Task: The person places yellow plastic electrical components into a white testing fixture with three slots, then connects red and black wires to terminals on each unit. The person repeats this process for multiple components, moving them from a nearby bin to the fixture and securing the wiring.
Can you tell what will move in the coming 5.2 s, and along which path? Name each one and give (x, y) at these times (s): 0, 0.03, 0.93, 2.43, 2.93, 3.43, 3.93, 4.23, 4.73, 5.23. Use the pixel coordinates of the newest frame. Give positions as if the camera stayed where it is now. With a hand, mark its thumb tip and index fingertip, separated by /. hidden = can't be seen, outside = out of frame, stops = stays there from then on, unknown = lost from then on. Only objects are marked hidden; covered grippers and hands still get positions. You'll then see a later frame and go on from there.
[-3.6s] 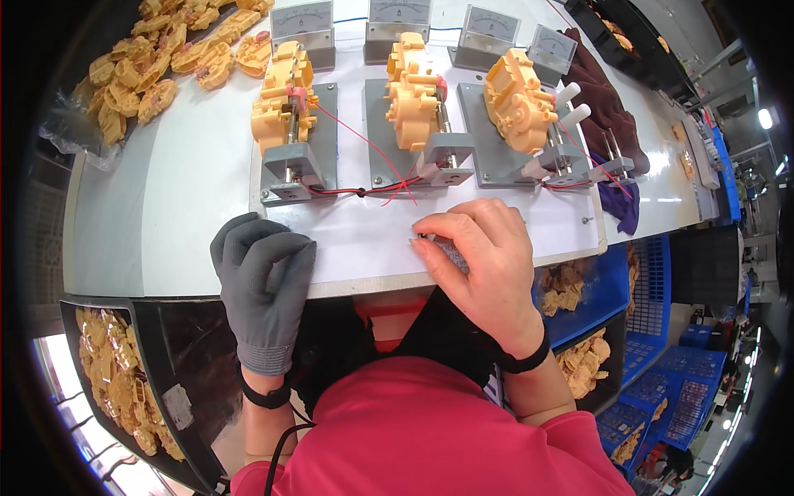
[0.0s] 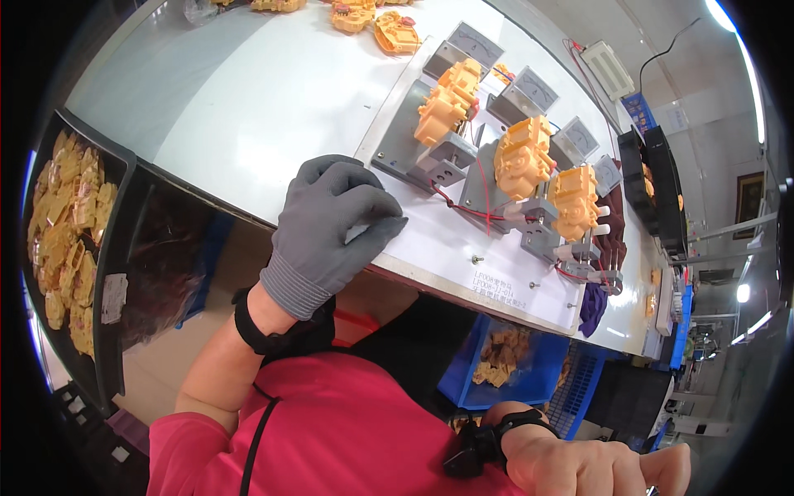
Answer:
left hand: (392, 223)/(387, 212) (392, 223)/(387, 213) (393, 223)/(389, 212) (364, 233)/(369, 216) (375, 225)/(377, 213) (374, 219)/(374, 207) (363, 215)/(365, 203) (348, 215)/(351, 199) (323, 198)/(327, 181) (313, 202)/(323, 182)
right hand: outside outside outside (471, 273)/(480, 263) (472, 267)/(479, 262) (472, 265)/(480, 257) (424, 287)/(458, 268) (416, 255)/(446, 233) (414, 249)/(450, 229) (398, 242)/(451, 213)

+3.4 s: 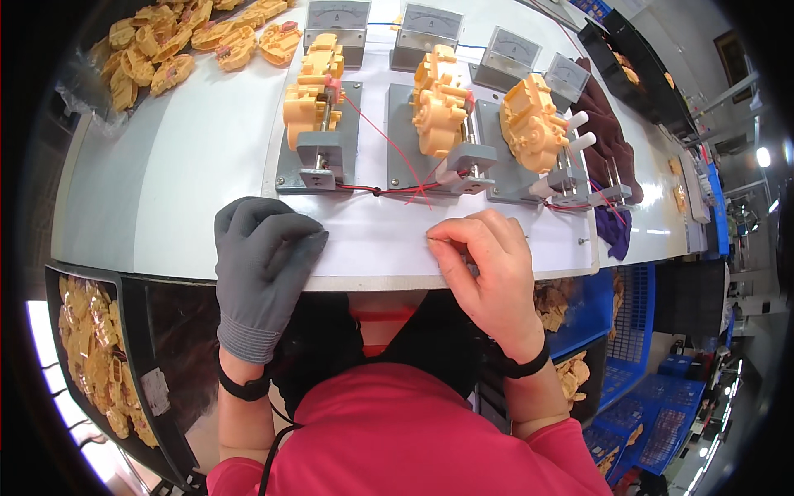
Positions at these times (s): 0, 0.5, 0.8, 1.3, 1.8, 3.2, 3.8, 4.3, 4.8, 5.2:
yellow plastic gearbox: (313, 92) (313, 92) (313, 92) (313, 92) (313, 92) (313, 92) (313, 92) (94, 230) (53, 292) hidden
left hand: (314, 241)/(307, 230) (304, 241)/(299, 229) (291, 248)/(288, 230) (265, 241)/(266, 222) (263, 246)/(265, 222) (327, 259)/(321, 241) (295, 223)/(285, 182) (356, 94)/(339, 51) (64, 282)/(54, 273) (82, 226)/(80, 202)
right hand: (438, 245)/(441, 234) (368, 300)/(382, 275) (345, 271)/(349, 243) (336, 268)/(356, 236) (323, 266)/(350, 217) (367, 261)/(381, 210) (339, 239)/(356, 163) (345, 225)/(344, 165) (340, 229)/(342, 159) (352, 260)/(364, 171)

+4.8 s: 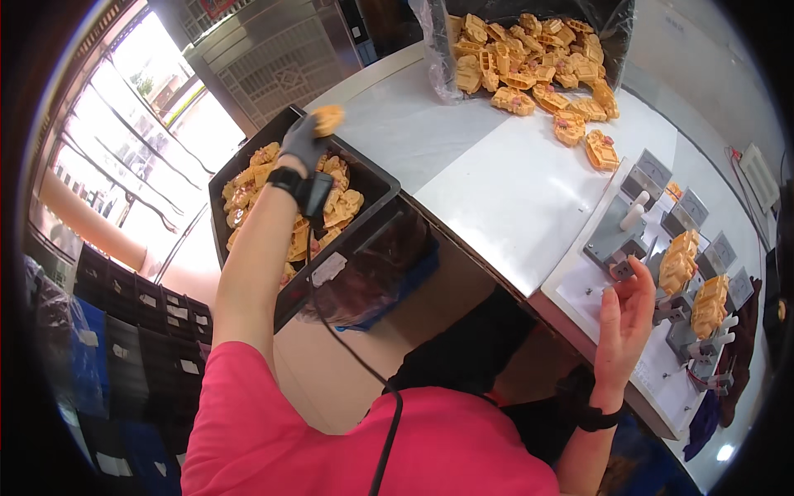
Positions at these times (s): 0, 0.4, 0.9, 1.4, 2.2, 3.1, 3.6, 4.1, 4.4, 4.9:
left hand: (342, 128)/(337, 113) (416, 123)/(420, 108) (594, 245)/(608, 220) (601, 247)/(612, 229) (601, 248)/(610, 233) (603, 249)/(612, 234) (588, 240)/(595, 226) (584, 235)/(589, 227) stops
right hand: (613, 295)/(638, 262) (604, 316)/(645, 276) (633, 348)/(640, 342) (635, 348)/(643, 342) (635, 358)/(642, 348) (636, 358)/(644, 348) (633, 348)/(641, 342) stops

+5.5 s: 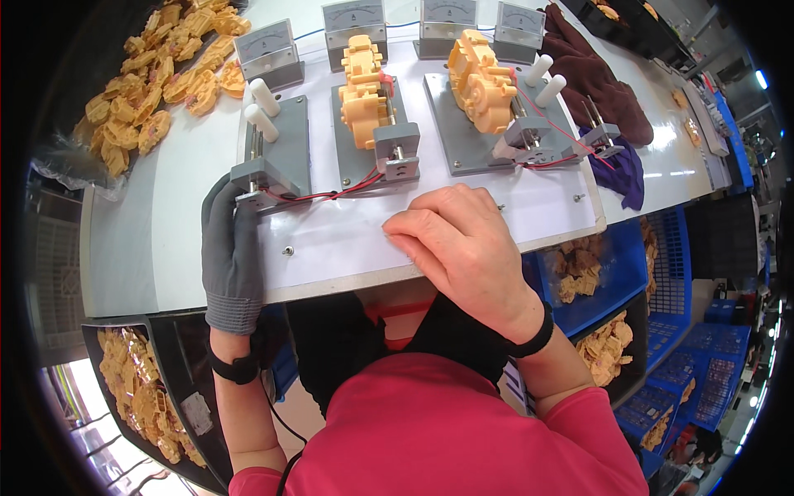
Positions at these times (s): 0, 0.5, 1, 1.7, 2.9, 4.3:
right hand: (404, 238)/(405, 230) (403, 238)/(404, 230) (403, 235)/(403, 228) (402, 236)/(405, 229) (402, 236)/(407, 228) (425, 226)/(425, 218)

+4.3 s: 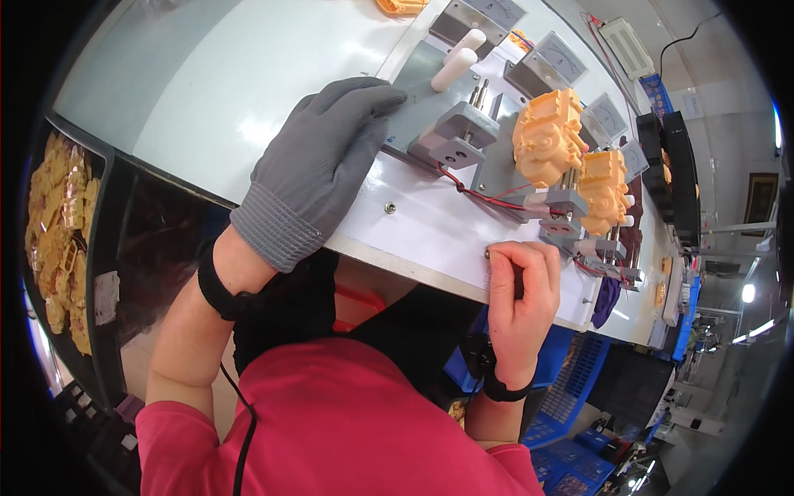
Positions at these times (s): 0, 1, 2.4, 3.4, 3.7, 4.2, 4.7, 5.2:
yellow plastic gearbox: (548, 136) (548, 136) (548, 136) (548, 136) (548, 136) (548, 136) (548, 136) (504, 118)
left hand: (368, 127)/(387, 94) (374, 131)/(390, 96) (378, 128)/(389, 95) (376, 127)/(389, 97) (375, 128)/(389, 98) (356, 117)/(370, 95) (342, 109)/(359, 83) (525, 132)/(505, 96)
right hand: (490, 257)/(497, 251) (492, 254)/(497, 248) (482, 256)/(495, 249) (485, 254)/(495, 250) (480, 257)/(498, 253) (514, 259)/(551, 238) (519, 263)/(561, 228) (489, 251)/(518, 210)

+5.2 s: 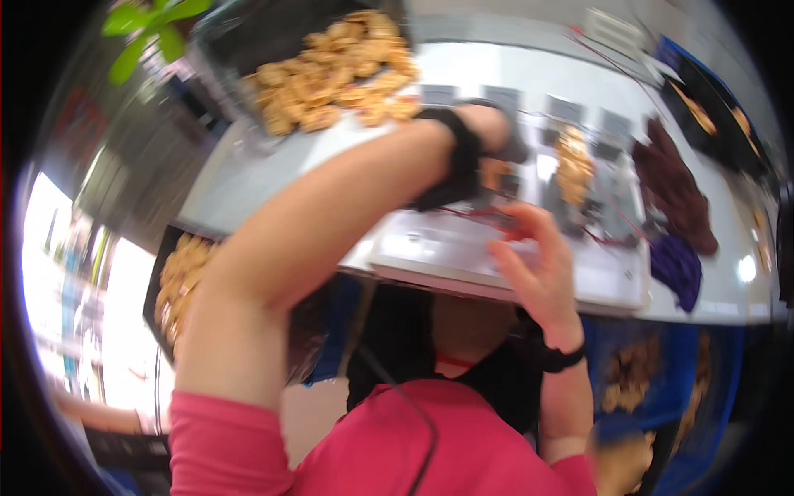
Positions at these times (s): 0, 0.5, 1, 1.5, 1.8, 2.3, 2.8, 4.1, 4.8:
yellow plastic gearbox: (495, 161) (221, 188) hidden hidden hidden hidden hidden hidden hidden
yellow plastic gearbox: (572, 165) (572, 165) (572, 165) (572, 165) (572, 165) (572, 165) (572, 165) (572, 165) (586, 177)
left hand: (514, 163)/(498, 147) (221, 200)/(218, 183) (229, 199)/(224, 189) (411, 178)/(411, 147) (438, 207)/(440, 173) (440, 206)/(440, 175) (439, 209)/(442, 175) (407, 203)/(411, 178) (559, 198)/(584, 196)
right hand: (493, 244)/(504, 211) (534, 253)/(545, 211) (548, 250)/(563, 200) (583, 263)/(588, 256) (588, 258)/(595, 257) (586, 259)/(592, 253) (595, 269)/(595, 258) (577, 275)/(586, 260) (579, 252)/(597, 231)

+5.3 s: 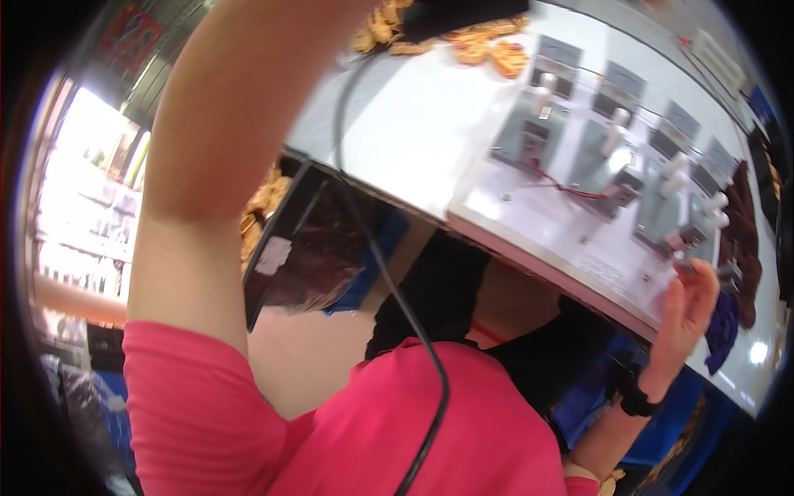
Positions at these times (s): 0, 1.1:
left hand: (627, 10)/outside (428, 64)/(423, 37)
right hand: (672, 284)/(694, 261) (682, 305)/(709, 280)

